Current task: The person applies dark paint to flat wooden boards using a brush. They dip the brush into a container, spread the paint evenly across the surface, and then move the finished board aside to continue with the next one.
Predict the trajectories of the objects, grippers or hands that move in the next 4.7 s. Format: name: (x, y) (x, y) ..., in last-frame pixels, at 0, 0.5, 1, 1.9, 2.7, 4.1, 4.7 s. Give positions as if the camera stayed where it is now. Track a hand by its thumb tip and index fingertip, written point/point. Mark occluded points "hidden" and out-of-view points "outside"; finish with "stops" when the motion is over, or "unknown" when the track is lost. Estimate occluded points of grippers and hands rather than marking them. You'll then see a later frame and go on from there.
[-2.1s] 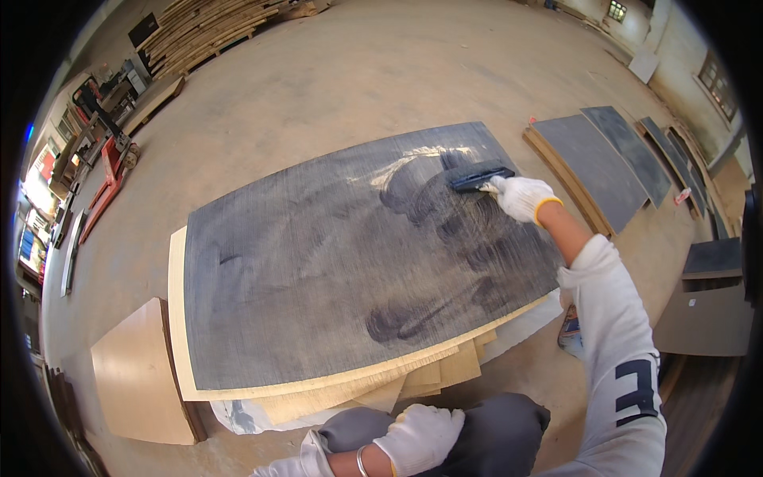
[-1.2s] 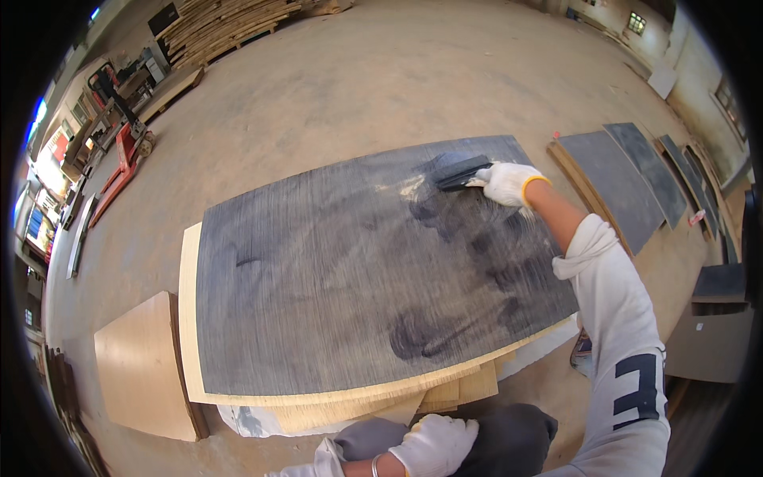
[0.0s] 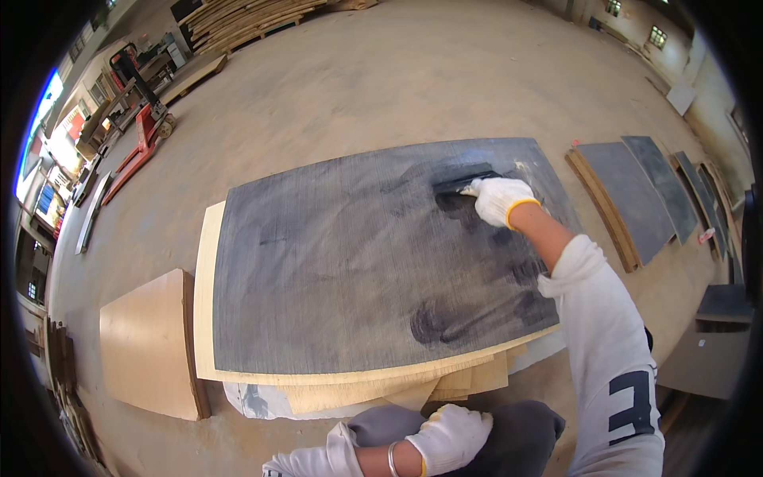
wide paint brush: (467, 186) (502, 198) (525, 167) (524, 193) (532, 223) (587, 265) (540, 266)
right hand: (484, 199)/(478, 194) (523, 211)/(516, 206) (538, 185)/(540, 184) (491, 204)/(498, 203) (478, 196)/(490, 207) (543, 250)/(543, 256) (502, 295)/(510, 287)

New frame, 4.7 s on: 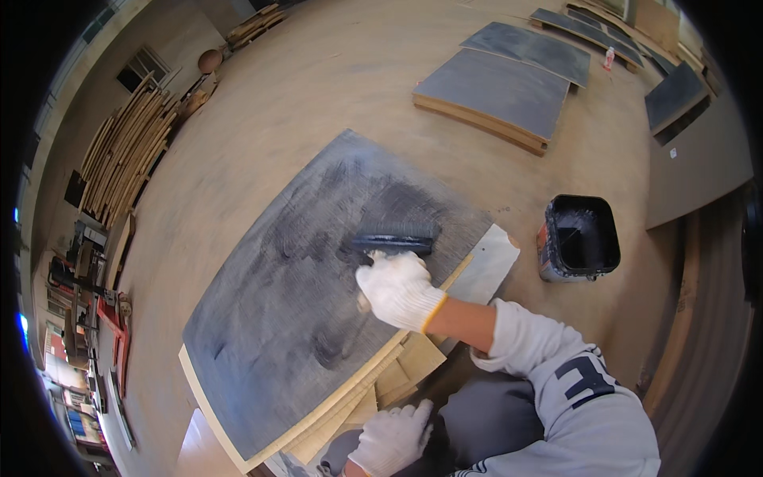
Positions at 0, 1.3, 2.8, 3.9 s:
wide paint brush: (391, 248) (294, 216) (446, 275) hidden
left hand: (431, 427)/(427, 408) (437, 424)/(435, 421) (433, 434)/(431, 409) (246, 440)/(231, 430)
right hand: (370, 298)/(377, 284) (307, 209)/(314, 204) (482, 299)/(483, 264) (560, 233)/(559, 225)

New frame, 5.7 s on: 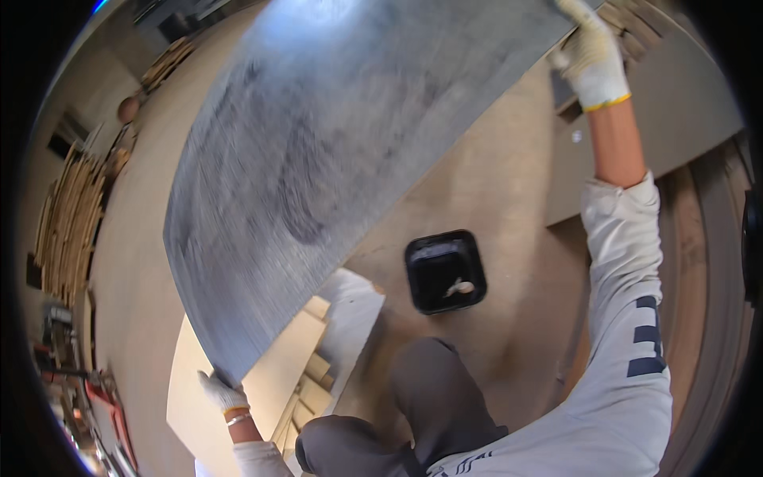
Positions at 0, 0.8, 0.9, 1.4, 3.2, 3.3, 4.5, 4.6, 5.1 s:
wide paint brush: (457, 287) (457, 287) (457, 287) (457, 287) (474, 281) (471, 282) (451, 266) (453, 263) (462, 259)
dark painted wooden board: (334, 125) (688, 90) (678, 100) (660, 108) (625, 164) stops
pale plywood board: (227, 399) (227, 399) (227, 399) (227, 399) (257, 338) stops
left hand: (197, 376)/(217, 366) (536, 175)/(554, 169) (553, 182)/(574, 179) (578, 184)/(602, 192) (268, 413)/(247, 404) (266, 413)/(245, 403) (269, 404)/(248, 393) stops

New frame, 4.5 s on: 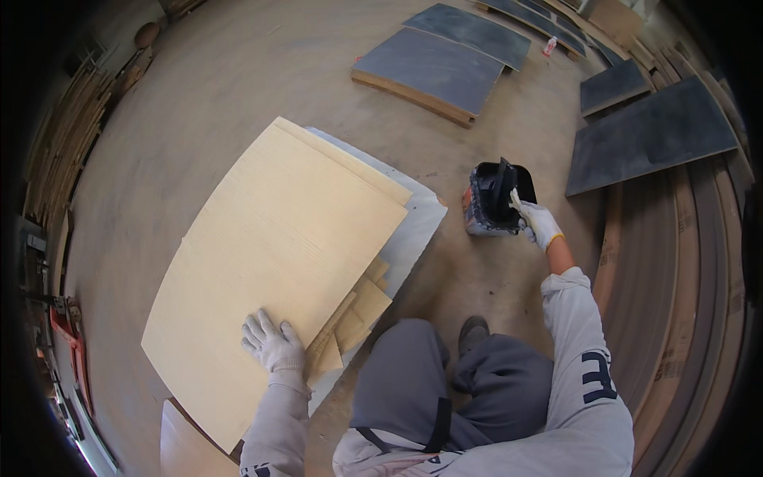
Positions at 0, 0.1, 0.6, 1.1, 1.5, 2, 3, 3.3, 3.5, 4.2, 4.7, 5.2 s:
wide paint brush: (505, 191) (507, 188) (510, 190) (510, 189) (305, 237) (292, 260) (259, 309) (188, 269) (206, 360) (194, 337) (229, 337) (208, 278)
pale plywood board: (265, 262) (265, 265) (265, 261) (267, 260) (257, 283) stops
left hand: (283, 326)/(258, 313) (282, 327)/(258, 314) (285, 324)/(259, 312) (289, 320)/(263, 309) (288, 358)/(265, 344) (294, 386)/(273, 368) (318, 391)/(297, 370) (317, 383)/(301, 362) (317, 392)/(297, 371) (313, 391)/(291, 369) (313, 395)/(292, 372) (308, 398)/(288, 375)
right hand: (519, 201)/(513, 203) (520, 205)/(516, 203) (519, 213)/(521, 203) (518, 211)/(522, 195) (353, 254)/(334, 234) (327, 267)/(312, 252) (292, 314)/(275, 303) (204, 276)/(201, 268) (226, 357)/(222, 351) (207, 332)/(205, 331) (259, 337)/(246, 331) (224, 285)/(222, 280)

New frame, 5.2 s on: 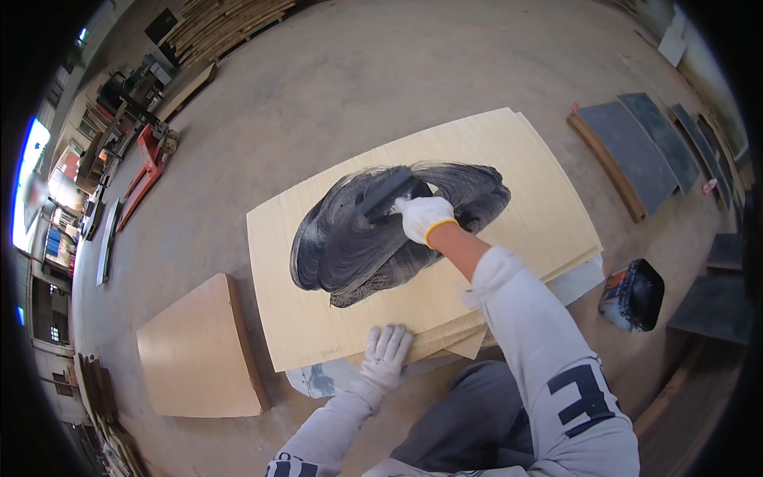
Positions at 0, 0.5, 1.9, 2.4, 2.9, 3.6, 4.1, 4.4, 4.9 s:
wide paint brush: (391, 197) (471, 247) (367, 298) (399, 280) (328, 310) (303, 273) (293, 225) (275, 267) (307, 289)
left hand: (404, 364)/(410, 333) (402, 368)/(407, 332) (486, 429)/(472, 427) (447, 446)/(437, 443) (459, 445)/(448, 439) (467, 439)/(464, 426) (472, 435)/(474, 423) (455, 435)/(457, 421) (465, 436)/(465, 420)
right hand: (409, 214)/(403, 208) (491, 281)/(483, 259) (387, 313)/(382, 300) (430, 280)/(419, 273) (359, 304)/(351, 302) (330, 272)/(326, 269) (307, 234)/(310, 230) (296, 267)/(294, 265) (334, 273)/(328, 280)

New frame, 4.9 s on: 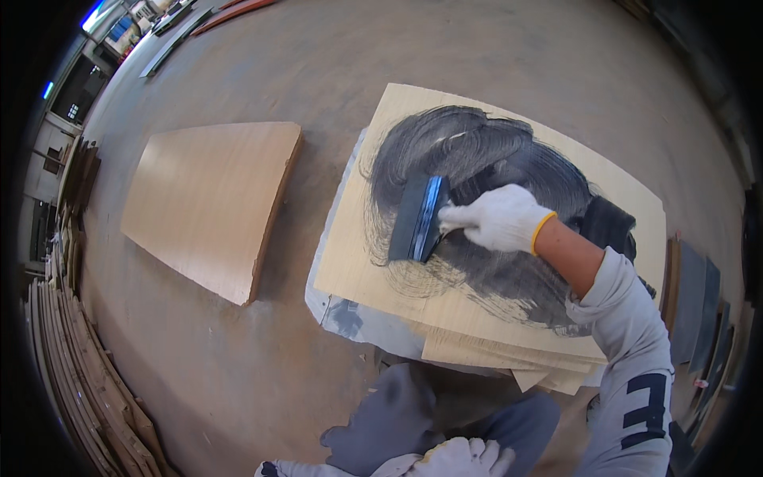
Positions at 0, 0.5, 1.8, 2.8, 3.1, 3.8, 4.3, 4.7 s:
wide paint brush: (424, 218) (427, 202) (531, 295) (598, 169) (572, 158) (559, 153) (579, 161) (537, 139)
left hand: (498, 468)/(505, 452) (499, 474)/(508, 457) outside/(505, 465) outside/(480, 463) outside/(469, 462) (455, 474)/(477, 451) (470, 451)/(481, 434) (482, 428)/(483, 420)
right hand: (476, 225)/(456, 225) (466, 216)/(449, 210) (538, 341)/(539, 311) (598, 188)/(597, 183) (585, 179)/(583, 168) (570, 175)/(567, 165) (594, 187)/(590, 175) (555, 159)/(554, 156)

